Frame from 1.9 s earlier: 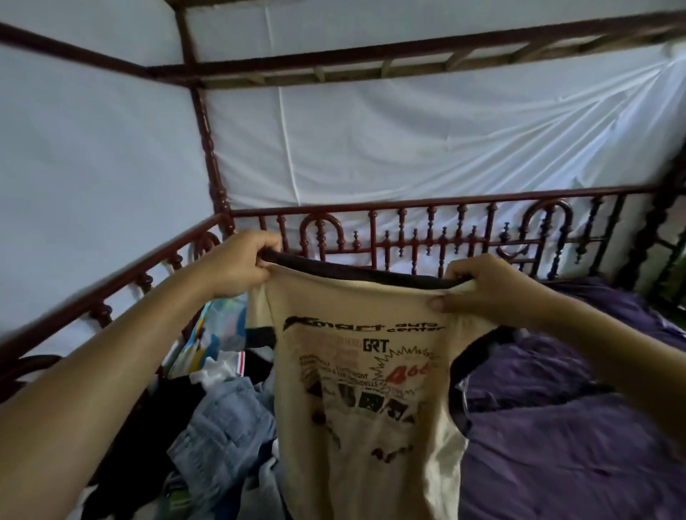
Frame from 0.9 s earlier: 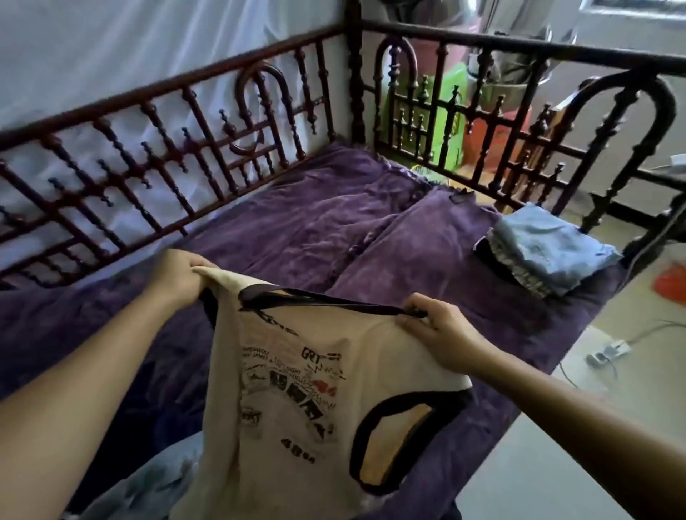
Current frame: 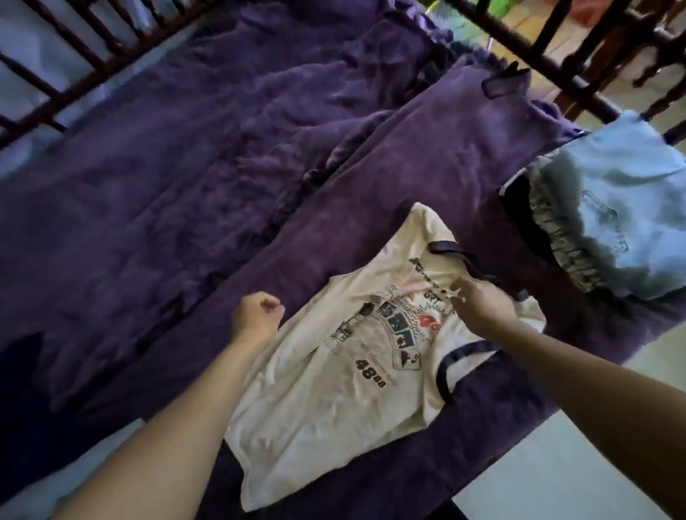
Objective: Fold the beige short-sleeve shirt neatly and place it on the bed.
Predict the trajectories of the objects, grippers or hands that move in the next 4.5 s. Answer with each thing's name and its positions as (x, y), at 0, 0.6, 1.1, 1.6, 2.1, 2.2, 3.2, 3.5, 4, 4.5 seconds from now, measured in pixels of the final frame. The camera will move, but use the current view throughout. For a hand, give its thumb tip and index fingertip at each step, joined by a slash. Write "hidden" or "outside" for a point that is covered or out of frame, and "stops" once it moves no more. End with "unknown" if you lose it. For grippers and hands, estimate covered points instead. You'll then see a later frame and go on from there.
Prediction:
beige printed shirt with dark trim: (359, 359) (327, 365) (313, 352) (342, 343) (338, 377) (337, 382) (346, 386) (345, 390) (319, 390) (316, 314)
left hand: (281, 310)/(283, 309) (196, 385)/(197, 389) (186, 355)/(171, 356) (271, 493)/(265, 517) outside outside outside outside (204, 468)/(208, 455) (197, 338)/(188, 326)
right hand: (453, 297)/(451, 290) (320, 277)/(323, 278) (324, 259)/(323, 238) (409, 406)/(425, 390) (419, 422)/(428, 428) (426, 410)/(439, 398) (468, 468)/(448, 443) (476, 460)/(472, 452) (384, 313)/(383, 306) (322, 238)/(322, 226)

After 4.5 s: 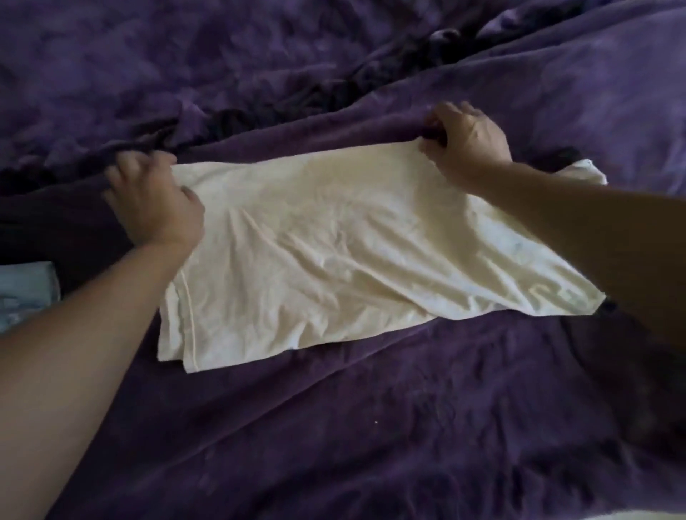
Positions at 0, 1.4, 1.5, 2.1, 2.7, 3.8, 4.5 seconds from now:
beige printed shirt with dark trim: (364, 247) (382, 229) (335, 239) (303, 252) (196, 268) (176, 263) (189, 273)
left hand: (180, 189)/(173, 165) (336, 340)/(336, 319) (314, 347)/(315, 325) (343, 305)/(344, 289) (273, 315)/(256, 269) (205, 334)/(203, 293) (202, 212)/(195, 162)
right hand: (427, 142)/(433, 125) (447, 201)/(460, 168) (356, 235)/(365, 196) (450, 167)/(469, 138) (286, 212)/(314, 163) (247, 316)/(259, 274) (271, 205)/(288, 183)

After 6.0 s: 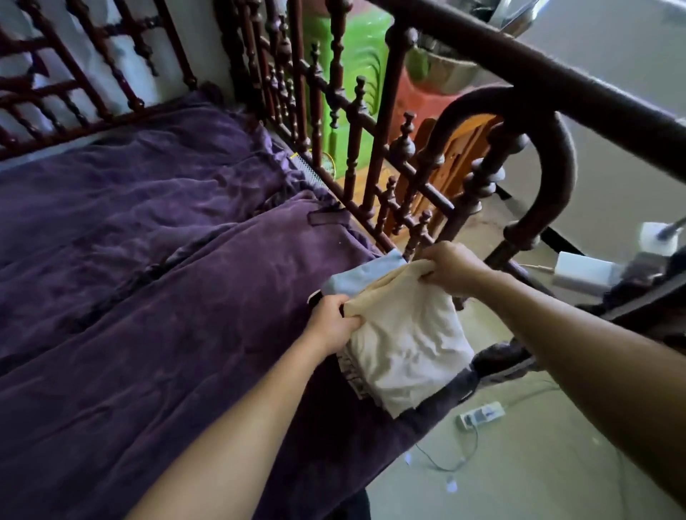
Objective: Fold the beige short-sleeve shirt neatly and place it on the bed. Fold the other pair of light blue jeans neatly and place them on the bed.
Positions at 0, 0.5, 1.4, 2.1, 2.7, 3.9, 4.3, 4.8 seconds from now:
beige printed shirt with dark trim: (407, 335) (391, 323) (347, 341) stops
left hand: (362, 321)/(362, 317) (328, 283)/(317, 280) outside unknown
right hand: (422, 277)/(419, 270) (403, 264)/(395, 242) outside outside outside outside outside unknown

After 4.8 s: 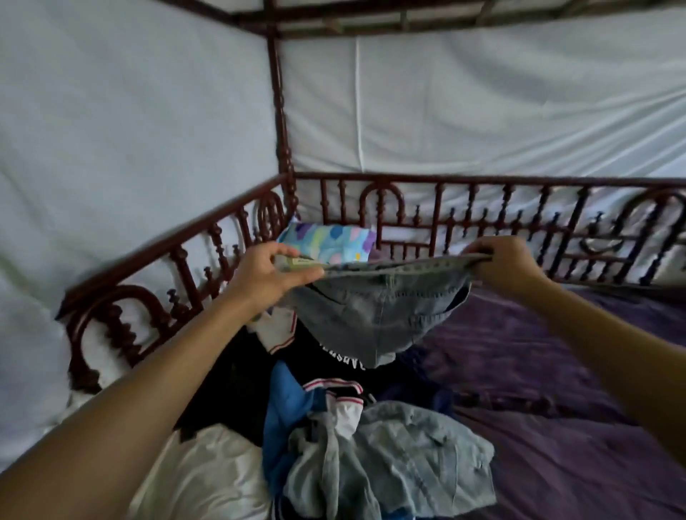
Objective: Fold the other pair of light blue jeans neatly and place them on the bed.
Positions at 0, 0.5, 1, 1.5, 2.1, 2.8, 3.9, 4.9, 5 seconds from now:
light blue jeans: (375, 306) (399, 181) (467, 306) (683, 462) outside outside (638, 486) outside outside
left hand: (319, 272)/(301, 261) outside (382, 115)/(399, 107) (678, 274)/outside outside (566, 455)/(556, 444) (447, 399)/(444, 398) outside outside
right hand: (473, 267)/(461, 262) outside (646, 190)/(659, 191) outside outside outside (577, 502)/(563, 476) outside outside

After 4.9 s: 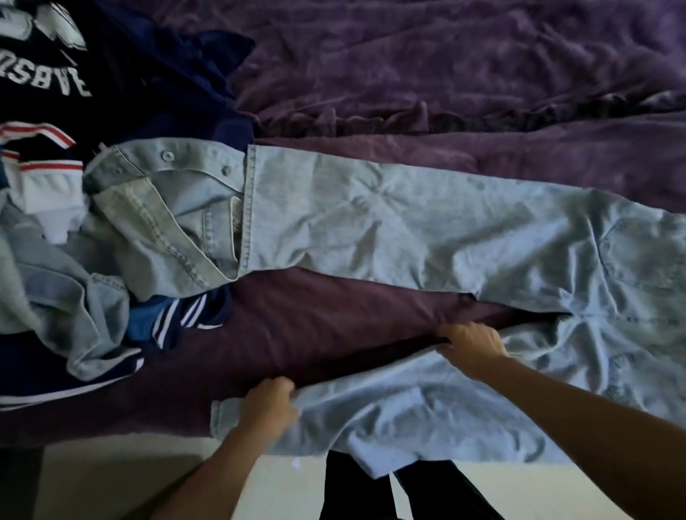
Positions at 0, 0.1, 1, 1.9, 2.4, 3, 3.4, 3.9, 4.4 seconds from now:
light blue jeans: (504, 273) (506, 275) (481, 359) (506, 344) (537, 347) (558, 261) (521, 261) (522, 254) (436, 247)
left hand: (303, 407)/(290, 396) (287, 384)/(272, 375) (235, 409)/(226, 421) (562, 450)/(554, 431) (564, 439)/(553, 438) (559, 194)/(552, 201) (513, 198)/(503, 198) (406, 312)/(401, 286) (312, 378)/(306, 341)
right hand: (434, 347)/(434, 331) (442, 332)/(442, 327) (422, 462)/(430, 401) outside outside outside outside (623, 254)/(622, 229) (467, 227)/(460, 210)

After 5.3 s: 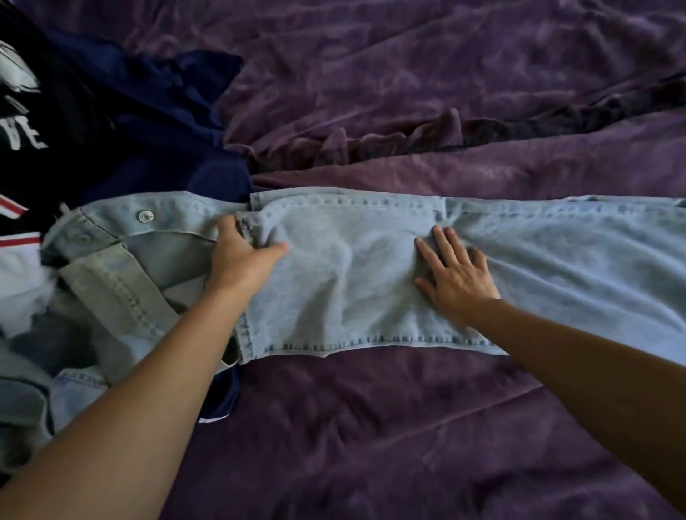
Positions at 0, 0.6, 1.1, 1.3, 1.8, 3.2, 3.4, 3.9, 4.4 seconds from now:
light blue jeans: (482, 268) (607, 279) (631, 282) (636, 290) (667, 295) (526, 274) (482, 279) (476, 281) (473, 289)
left hand: (287, 241)/(249, 222) (525, 223)/(504, 167) (558, 344)/(550, 301) (604, 337)/(594, 304) (598, 367)/(586, 335) (454, 337)/(445, 334) (364, 343)/(370, 334) (456, 274)/(440, 237) (443, 345)/(435, 304)
right hand: (416, 275)/(422, 235) (574, 304)/(578, 270) (651, 334)/(643, 303) outside outside (541, 287)/(552, 243) (429, 317)/(424, 280) (487, 321)/(500, 280) (493, 222)/(507, 190)

